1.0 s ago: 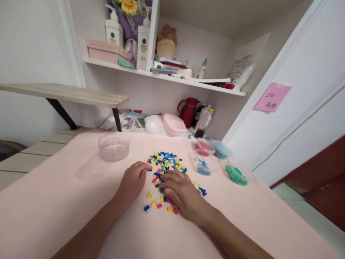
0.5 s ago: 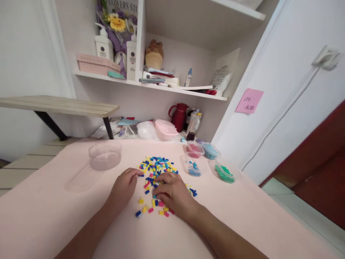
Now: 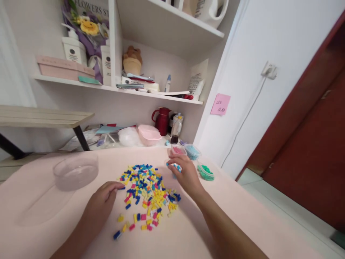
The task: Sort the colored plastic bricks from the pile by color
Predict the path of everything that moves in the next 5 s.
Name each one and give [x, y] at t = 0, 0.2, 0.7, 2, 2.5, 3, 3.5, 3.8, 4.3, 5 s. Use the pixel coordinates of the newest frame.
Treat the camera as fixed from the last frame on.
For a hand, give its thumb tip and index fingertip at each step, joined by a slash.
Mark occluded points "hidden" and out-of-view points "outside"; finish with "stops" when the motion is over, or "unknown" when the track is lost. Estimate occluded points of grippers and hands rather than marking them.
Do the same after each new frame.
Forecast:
light blue brick: hidden hidden [153, 188] [153, 188] [182, 162] hidden hidden hidden hidden hidden
right hand: [170, 166]/[167, 166] [183, 160]/[181, 159] [159, 185]/[153, 188] [159, 184]/[155, 185] [184, 162]/[179, 159] [168, 184]/[162, 187] [167, 189]/[163, 189] [162, 190]/[160, 189] [162, 182]/[162, 181] [171, 182]/[167, 183]

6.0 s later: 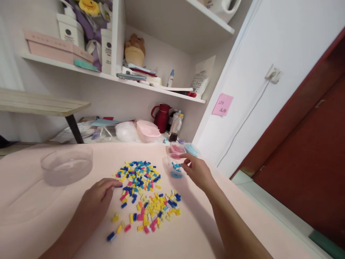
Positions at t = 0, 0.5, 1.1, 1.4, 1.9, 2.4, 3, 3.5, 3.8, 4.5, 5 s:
light blue brick: hidden hidden hidden hidden [149, 182] [149, 185] [167, 168] hidden hidden hidden hidden
right hand: [183, 164]/[179, 160] [158, 186]/[148, 185] [155, 185]/[150, 186] [154, 183]/[147, 181] [156, 186]/[150, 186] [155, 185]/[148, 185] [170, 170]/[167, 168] [182, 163]/[178, 158] [164, 175]/[158, 174] [157, 190]/[148, 188] [152, 192]/[148, 188]

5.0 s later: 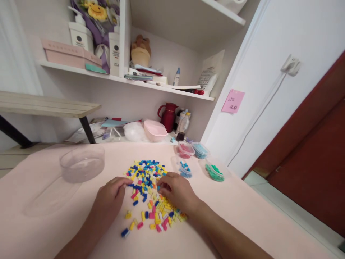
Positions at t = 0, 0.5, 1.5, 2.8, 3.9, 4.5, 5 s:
light blue brick: [159, 188] [161, 181] hidden hidden hidden hidden hidden
light blue brick: hidden hidden [151, 186] [172, 167] hidden hidden hidden
right hand: [161, 191]/[158, 186] [167, 186]/[162, 184] [159, 188]/[151, 186] [176, 169]/[174, 168] [157, 190]/[149, 192] [154, 194]/[147, 197] [153, 196]/[149, 196]

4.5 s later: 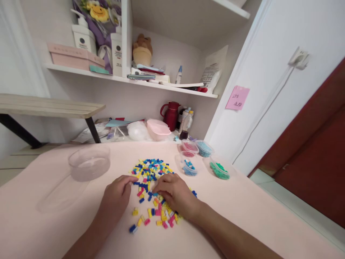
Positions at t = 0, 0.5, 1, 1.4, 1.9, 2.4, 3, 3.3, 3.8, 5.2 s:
light blue brick: [155, 194] [156, 194] [156, 193] [177, 167] hidden hidden hidden hidden hidden hidden
light blue brick: hidden hidden hidden hidden [157, 193] [158, 190] [189, 161] hidden hidden hidden
right hand: [159, 192]/[152, 195] [158, 194]/[154, 194] [159, 194]/[155, 195] [177, 168]/[176, 170] [157, 196]/[153, 194] [160, 190]/[156, 189] [192, 160]/[187, 154] [172, 180]/[163, 175] [176, 175]/[167, 170] [173, 187]/[164, 185]

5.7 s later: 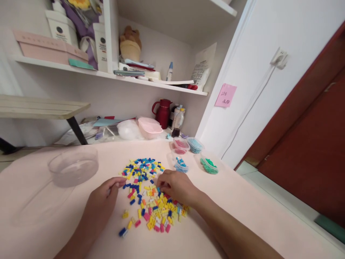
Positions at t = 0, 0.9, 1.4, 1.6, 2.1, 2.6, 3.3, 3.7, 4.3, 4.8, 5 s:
light blue brick: [158, 189] [167, 178] hidden hidden hidden hidden hidden hidden hidden hidden hidden
light blue brick: hidden hidden hidden hidden hidden [149, 183] [151, 182] [161, 173] hidden hidden hidden
right hand: [165, 190]/[159, 189] [169, 178]/[171, 179] [170, 168]/[162, 163] [151, 191]/[142, 175] [161, 179]/[154, 179] [157, 181]/[150, 182] [159, 184]/[150, 184] [166, 173]/[160, 174] [187, 153]/[180, 150] [166, 179]/[159, 173] [164, 177]/[157, 176]

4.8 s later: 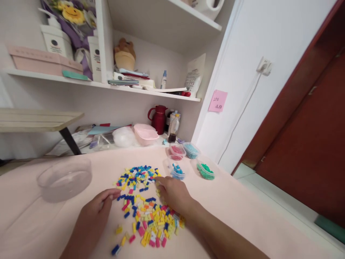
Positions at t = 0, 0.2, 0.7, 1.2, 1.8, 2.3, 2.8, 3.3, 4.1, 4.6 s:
light blue brick: hidden hidden hidden [154, 179] [155, 184] [164, 175] hidden hidden hidden hidden
light blue brick: hidden hidden hidden hidden hidden hidden hidden [157, 180] [156, 187] [168, 171]
right hand: [162, 188]/[155, 182] [160, 187]/[153, 185] [161, 185]/[159, 189] [163, 184]/[154, 180] [159, 186]/[155, 184] [167, 176]/[165, 175] [173, 168]/[166, 165] [165, 184]/[158, 180] [161, 188]/[155, 188] [171, 174]/[168, 173]

